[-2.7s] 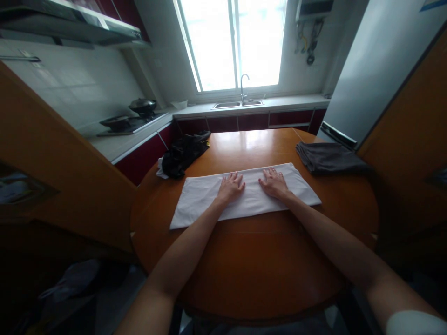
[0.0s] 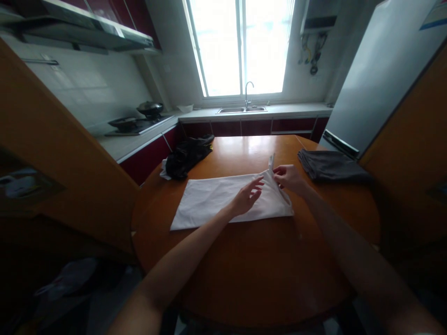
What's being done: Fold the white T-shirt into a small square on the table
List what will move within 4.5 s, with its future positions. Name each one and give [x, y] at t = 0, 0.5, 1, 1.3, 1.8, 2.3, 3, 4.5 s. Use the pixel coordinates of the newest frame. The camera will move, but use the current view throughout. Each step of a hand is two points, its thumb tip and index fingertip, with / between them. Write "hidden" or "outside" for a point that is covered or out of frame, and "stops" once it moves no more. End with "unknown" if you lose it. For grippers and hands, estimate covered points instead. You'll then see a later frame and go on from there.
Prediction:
white T-shirt: [236, 198] [235, 199] [233, 198] [227, 196] [211, 202] stops
left hand: [262, 192]/[264, 177] [259, 188]/[258, 178] [256, 190]/[250, 172] [224, 177]/[223, 160] [190, 199]/[189, 183] [191, 200]/[189, 189] [190, 199]/[187, 187] [210, 188]/[209, 180]
right hand: [273, 178]/[270, 176] [263, 183]/[259, 180] [276, 173]/[272, 173] [258, 182]/[252, 177] [235, 222]/[224, 207] [236, 215]/[228, 213] [235, 220]/[229, 220] [224, 187]/[230, 178]

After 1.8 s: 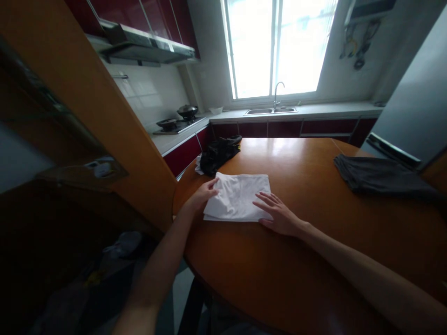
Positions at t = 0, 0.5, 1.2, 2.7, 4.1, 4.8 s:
left hand: [220, 192]/[219, 178] [221, 194]/[219, 183] [220, 193]/[217, 182] [237, 184]/[236, 177] [227, 183]/[222, 176] [221, 188]/[215, 192]
right hand: [261, 220]/[251, 204] [264, 213]/[255, 211] [262, 218]/[256, 218] [251, 185]/[257, 177] [251, 186]/[253, 176] [243, 199]/[239, 194]

